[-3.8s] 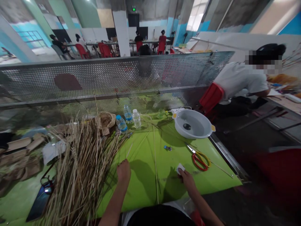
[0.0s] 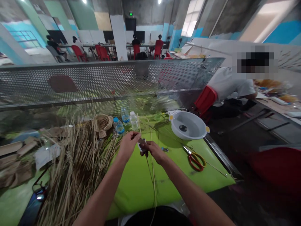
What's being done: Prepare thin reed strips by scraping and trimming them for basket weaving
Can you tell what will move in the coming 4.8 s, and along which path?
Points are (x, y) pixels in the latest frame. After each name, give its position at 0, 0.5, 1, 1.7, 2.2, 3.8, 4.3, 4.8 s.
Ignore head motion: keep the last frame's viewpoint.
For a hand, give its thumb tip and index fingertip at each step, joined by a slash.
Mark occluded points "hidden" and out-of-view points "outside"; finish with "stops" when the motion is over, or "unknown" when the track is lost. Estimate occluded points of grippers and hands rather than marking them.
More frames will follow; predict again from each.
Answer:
small white folded pad: (142, 146) (141, 162) (175, 190) (139, 155) (138, 152) (180, 181) stops
thin pale reed strip: (146, 157) (134, 154) (136, 156) (138, 158) (140, 159) (156, 152) (157, 157) (160, 160)
left hand: (141, 134)/(140, 136) (127, 132)/(127, 136) unknown
right hand: (140, 145)/(141, 151) (141, 161)/(143, 171) (173, 187)/(179, 199) (138, 155)/(137, 159) (137, 151)/(136, 157) (180, 180)/(180, 188) stops

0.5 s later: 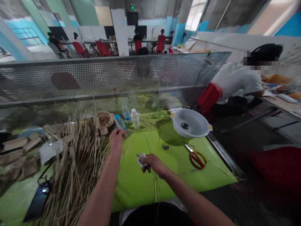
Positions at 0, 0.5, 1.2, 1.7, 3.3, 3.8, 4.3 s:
small white folded pad: (142, 159) (175, 187) (140, 152) (139, 149) (181, 179) stops
thin pale reed strip: (135, 151) (136, 153) (138, 155) (140, 156) (157, 150) (158, 155) (161, 157)
right hand: (142, 158)/(143, 168) (174, 184)/(179, 196) (139, 152)/(138, 156) (137, 149)/(137, 154) (181, 177)/(181, 185) stops

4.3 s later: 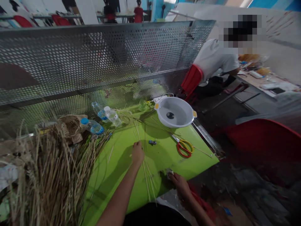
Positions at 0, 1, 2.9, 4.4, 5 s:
small white folded pad: (170, 173) hidden (129, 175) (148, 140) (131, 164)
thin pale reed strip: hidden (84, 189) (128, 185) (119, 187) (130, 177)
left hand: (143, 149)/(143, 142) (85, 193)/(88, 190) (127, 185)/(130, 191) (117, 200)/(120, 205) (129, 182)/(132, 185)

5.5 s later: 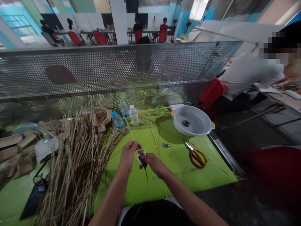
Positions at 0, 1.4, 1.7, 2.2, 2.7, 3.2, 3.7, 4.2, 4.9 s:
small white folded pad: (141, 156) (142, 171) (146, 178) (154, 186) (149, 168) (145, 166) (143, 167) (143, 164) (145, 160)
thin pale reed strip: (140, 156) (133, 162) (131, 164) (133, 165) (139, 177) (143, 178) (143, 179) (143, 177) (140, 182)
left hand: (137, 141)/(138, 146) (134, 158)/(135, 162) (135, 160)/(135, 164) (133, 161)/(133, 165) (140, 171)/(141, 177) (146, 175)/(146, 180) (147, 175)/(147, 181) (146, 173)/(146, 180) (144, 173)/(144, 179)
right hand: (140, 156)/(140, 167) (141, 171)/(142, 182) (144, 176)/(147, 188) (155, 186)/(158, 197) (149, 169)/(146, 173) (144, 165)/(140, 169) (144, 167)/(143, 169) (144, 163)/(143, 164) (144, 160)/(144, 161)

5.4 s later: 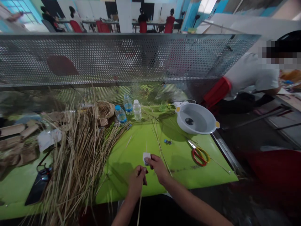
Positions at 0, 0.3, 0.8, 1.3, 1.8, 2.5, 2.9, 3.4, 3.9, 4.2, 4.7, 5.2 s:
small white folded pad: (146, 158) (146, 158) (149, 147) (145, 156) (147, 150) (146, 150) (146, 149) (157, 138) (156, 138) (160, 134) (152, 143) (153, 139)
thin pale reed strip: (142, 178) (143, 177) (141, 176) (140, 176) (138, 177) (136, 170) (136, 170) (139, 169) (138, 168) (139, 162) (138, 165) (138, 164)
left hand: (147, 168)/(146, 175) (146, 167)/(147, 173) (146, 163)/(146, 169) (145, 165)/(146, 170) (144, 163)/(144, 170) (142, 159)/(143, 165) (144, 159)/(144, 164) (144, 162)/(144, 168) (143, 159)/(144, 152) (145, 156)/(148, 151) (147, 156)/(149, 152) (147, 153)/(148, 154)
right hand: (147, 155)/(147, 156) (146, 158)/(145, 159) (147, 151)/(146, 151) (145, 153)/(145, 154) (145, 153)/(144, 154) (147, 147)/(146, 148) (146, 148)/(145, 148) (153, 141)/(153, 142) (154, 138)/(154, 139) (157, 135)/(158, 135) (151, 143)/(151, 143) (150, 142)/(149, 143)

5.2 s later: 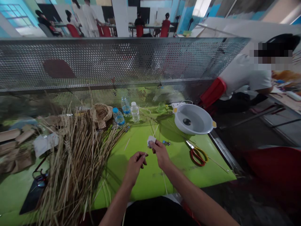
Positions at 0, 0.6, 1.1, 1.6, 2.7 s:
small white folded pad: (151, 141) (151, 140) (145, 147) (150, 139) (151, 140)
left hand: (146, 155)/(147, 156) (144, 156)/(143, 161) stops

